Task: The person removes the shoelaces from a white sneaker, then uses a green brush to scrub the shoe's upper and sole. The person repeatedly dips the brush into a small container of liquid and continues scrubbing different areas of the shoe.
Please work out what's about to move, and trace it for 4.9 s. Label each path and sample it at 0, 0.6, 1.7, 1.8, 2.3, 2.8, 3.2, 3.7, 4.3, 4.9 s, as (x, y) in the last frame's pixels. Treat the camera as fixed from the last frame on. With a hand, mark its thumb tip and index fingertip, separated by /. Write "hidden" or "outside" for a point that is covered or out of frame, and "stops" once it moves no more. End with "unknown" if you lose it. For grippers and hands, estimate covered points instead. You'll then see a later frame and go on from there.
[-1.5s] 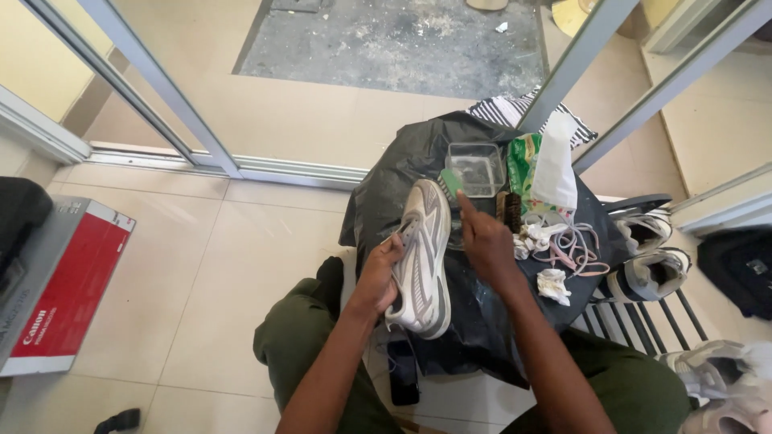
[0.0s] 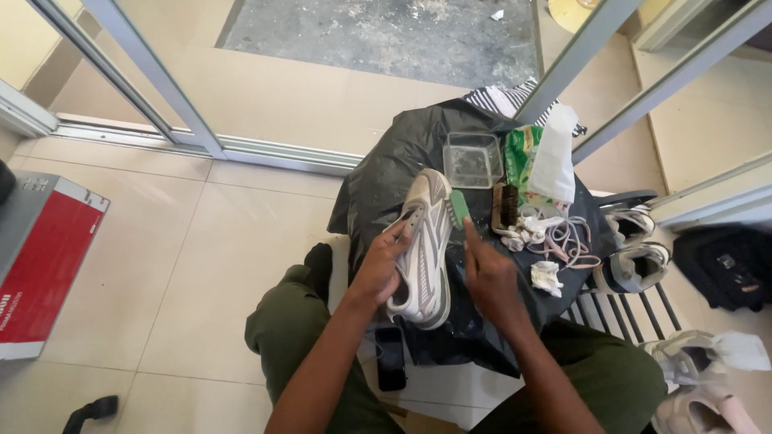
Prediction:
green scrub brush: (462, 212) (454, 238) (458, 242) (456, 204) (457, 220) (456, 235) (453, 205) (440, 168) (452, 257) (447, 192)
right hand: (470, 249)/(463, 222) (457, 280)/(452, 252) (458, 282)/(462, 254) (460, 239)/(456, 212) (460, 256)/(457, 230) (459, 273)/(454, 246) (459, 245)/(452, 214) (449, 198)/(442, 176) (458, 294)/(452, 265) (449, 230)/(445, 202)

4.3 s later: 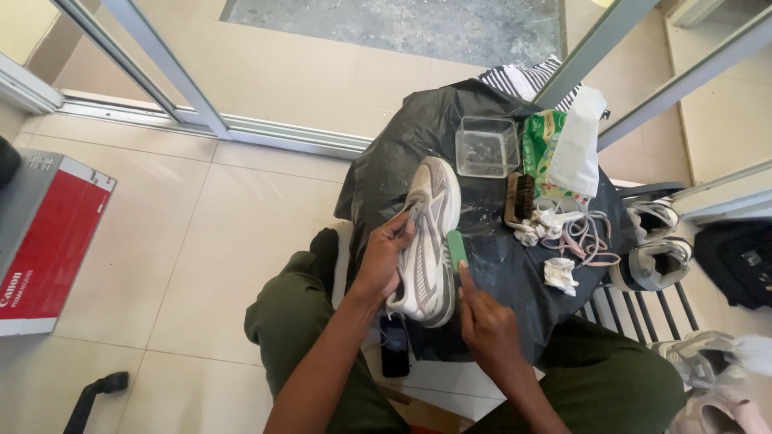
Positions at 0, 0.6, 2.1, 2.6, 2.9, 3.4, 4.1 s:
green scrub brush: (458, 254) (456, 184) (458, 207) (463, 195) (467, 225) (463, 177) (463, 192)
right hand: (465, 294)/(459, 264) (456, 226)/(453, 195) (466, 250)/(460, 220) (471, 234)/(465, 206) (471, 264)/(466, 238) (470, 216)/(463, 186) (467, 229)/(460, 200)

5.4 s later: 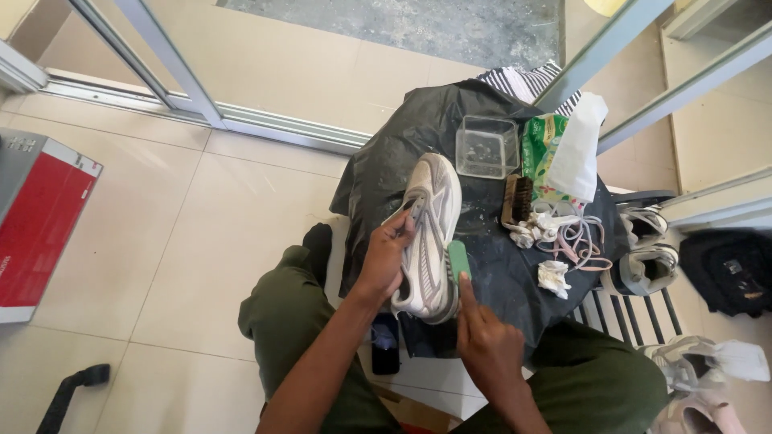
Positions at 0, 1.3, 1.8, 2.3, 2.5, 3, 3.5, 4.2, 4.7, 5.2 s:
green scrub brush: (460, 265) (432, 206) (433, 231) (484, 140) (481, 144) (478, 141) (501, 133) (495, 198) (451, 242) (455, 277)
left hand: (416, 222)/(422, 206) (417, 218)/(425, 206) (417, 218)/(430, 213) (418, 221)/(426, 210) (419, 221)/(423, 206) (445, 255)/(439, 216) (436, 247)/(438, 223) (434, 241)/(441, 228) (421, 232)/(438, 224) (420, 232)/(431, 232)
right hand: (462, 310)/(463, 279) (439, 247)/(433, 218) (447, 272)/(435, 241) (487, 153)/(484, 153) (485, 157)/(485, 157) (484, 149)/(491, 158) (515, 139)/(510, 137) (506, 223)/(501, 200) (457, 280)/(458, 252) (459, 316)/(463, 291)

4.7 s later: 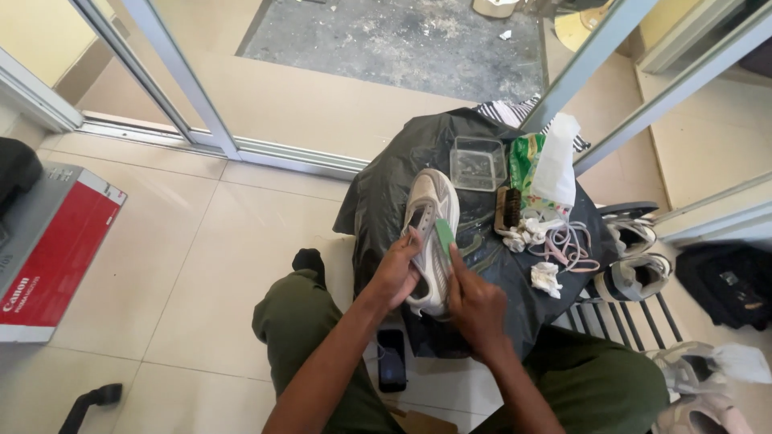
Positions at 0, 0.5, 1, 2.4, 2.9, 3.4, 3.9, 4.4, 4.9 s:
green scrub brush: (446, 239) (452, 270) (448, 289) (445, 215) (445, 234) (443, 232) (484, 214) (473, 159) (481, 153)
left hand: (419, 231)/(435, 227) (419, 233)/(429, 233) (413, 227)/(429, 228) (419, 232)/(432, 228) (416, 225)/(440, 228) (406, 225)/(434, 227) (405, 225)/(429, 226) (413, 225)/(433, 228) (443, 242)/(440, 230)
right hand: (454, 274)/(453, 247) (458, 307)/(458, 280) (453, 329)/(455, 300) (448, 252)/(450, 223) (449, 273)/(450, 244) (449, 270)/(445, 241) (487, 245)/(485, 220) (478, 168)/(483, 174) (485, 163)/(491, 172)

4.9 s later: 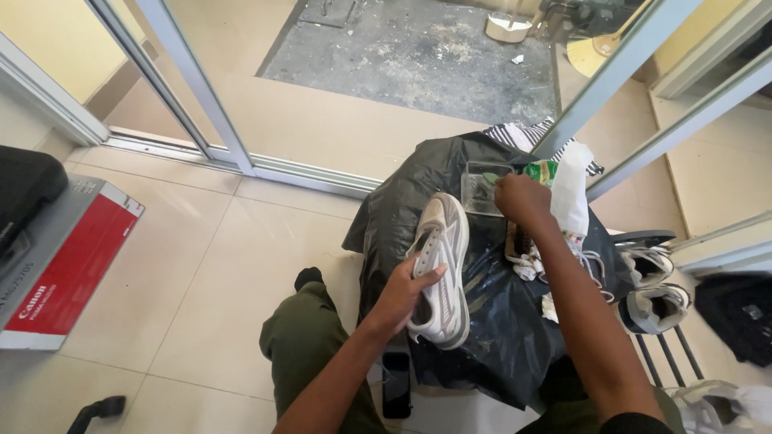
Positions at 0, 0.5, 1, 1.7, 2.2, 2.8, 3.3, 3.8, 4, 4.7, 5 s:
green scrub brush: (492, 180) (503, 180) (476, 243) (444, 270) (441, 259) (442, 279) (449, 239) (497, 235) (494, 179) (492, 179) (508, 180)
left hand: (451, 271)/(449, 257) (442, 275)/(441, 265) (423, 266)/(438, 261) (420, 262)/(428, 263) (419, 262)/(418, 268) (418, 256)/(426, 264) (423, 261)/(427, 267) (417, 258)/(425, 267) (422, 255)/(435, 256) (447, 287)/(431, 274) (441, 291)/(432, 292)
right hand: (496, 190)/(501, 199) (504, 196)/(502, 193) (489, 273)/(485, 249) (447, 311)/(449, 284) (442, 300)/(445, 271) (440, 320)/(444, 291) (452, 276)/(454, 247) (508, 265)/(503, 239) (498, 193)/(495, 185) (501, 183)/(499, 189) (522, 184)/(516, 184)

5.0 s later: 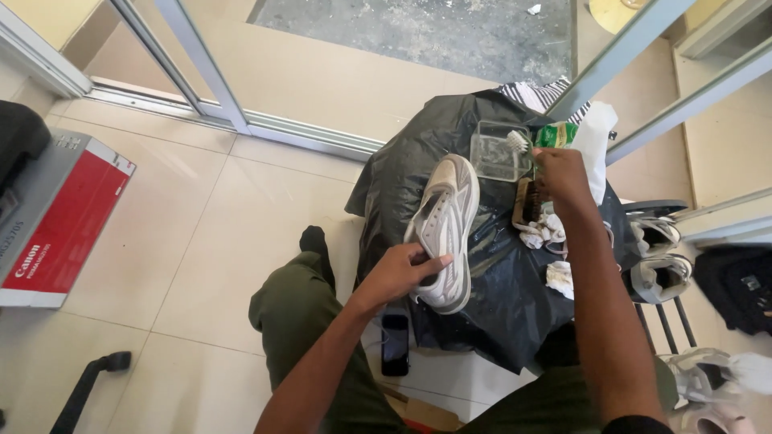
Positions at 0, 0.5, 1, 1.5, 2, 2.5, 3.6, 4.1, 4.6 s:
green scrub brush: (522, 145) (474, 254) (471, 263) (470, 239) (469, 237) (466, 226) (472, 251) (475, 241) (471, 245)
left hand: (448, 263)/(437, 262) (444, 253)/(440, 245) (448, 254)/(429, 269) (444, 253)/(424, 274) (441, 247)/(425, 270) (438, 247)/(419, 269) (458, 273)/(435, 256) (464, 270)/(436, 263) (467, 271)/(441, 259)
right hand: (538, 149)/(531, 149) (479, 290)/(483, 261) (466, 302)/(476, 274) (468, 275)/(470, 251) (470, 271)/(471, 246) (473, 256)/(471, 233) (475, 285)/(477, 258) (477, 273)/(478, 249) (476, 277)/(474, 256)

